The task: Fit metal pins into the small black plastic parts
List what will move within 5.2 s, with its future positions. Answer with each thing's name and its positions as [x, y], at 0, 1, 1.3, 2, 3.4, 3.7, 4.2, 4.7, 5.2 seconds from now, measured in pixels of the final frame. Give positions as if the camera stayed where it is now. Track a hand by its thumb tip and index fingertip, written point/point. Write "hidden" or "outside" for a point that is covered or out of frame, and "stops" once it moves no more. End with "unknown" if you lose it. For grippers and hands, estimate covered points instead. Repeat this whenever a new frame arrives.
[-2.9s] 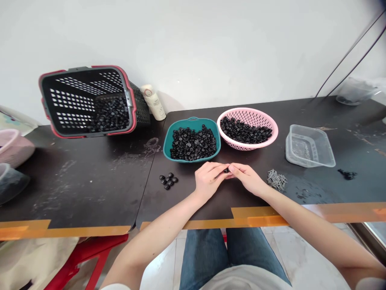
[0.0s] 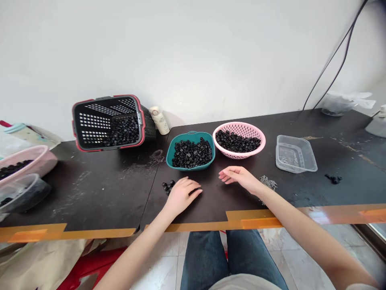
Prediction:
small metal pin: hidden hidden hidden hidden hidden hidden [239, 171] [222, 167] [222, 172]
left hand: [201, 190]/[202, 187] [191, 158]/[189, 158] [213, 163]/[209, 169] [227, 181]/[227, 179] [230, 184]/[222, 186] [230, 184]/[222, 186] [229, 183]/[229, 180] [226, 178]/[224, 172] [225, 176]/[223, 175]
right hand: [224, 171]/[220, 175] [223, 170]/[221, 174] [247, 145]/[244, 145] [254, 147]/[253, 146] [262, 184]/[261, 181] [264, 187]/[265, 187] [239, 170]/[241, 169] [228, 168]/[226, 167] [225, 174]/[229, 174]

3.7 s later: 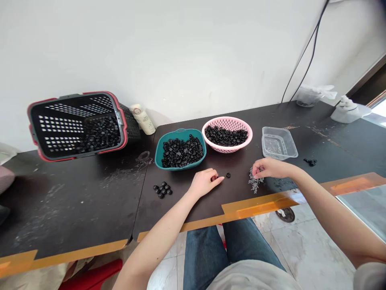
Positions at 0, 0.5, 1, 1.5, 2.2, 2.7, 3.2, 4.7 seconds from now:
small black plastic base: [213, 178] [218, 174] [212, 169] [214, 170] stops
small black plastic cap: [228, 175] [228, 175] hidden hidden hidden [225, 173] [219, 168] [218, 169]
small metal pin: hidden [231, 165] [214, 163] [215, 168] [216, 168] [216, 166] hidden hidden
left hand: [223, 178]/[216, 182] [222, 178]/[222, 175] [219, 173]/[217, 168] [218, 172]/[215, 171] [219, 172]/[216, 169] [218, 171]/[216, 166] [220, 173]/[216, 169] [219, 173]/[217, 171]
right hand: [255, 178]/[255, 177] [231, 164]/[233, 163] [220, 163]/[218, 162] [218, 169]/[222, 169] [220, 169]/[221, 167] [226, 176]/[224, 173] [222, 172]/[217, 164] [220, 173]/[223, 167]

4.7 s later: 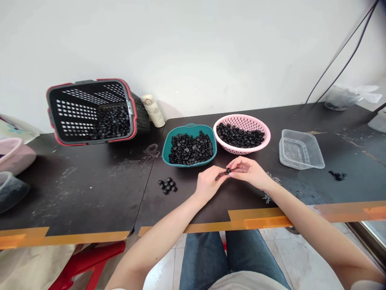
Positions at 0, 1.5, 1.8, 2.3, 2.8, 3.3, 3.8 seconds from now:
right hand: [231, 176]/[234, 170] [231, 174]/[230, 171] [231, 174]/[229, 170] [230, 174]/[228, 169] [232, 176]/[234, 172] [231, 176]/[235, 174] [230, 176]/[241, 173]

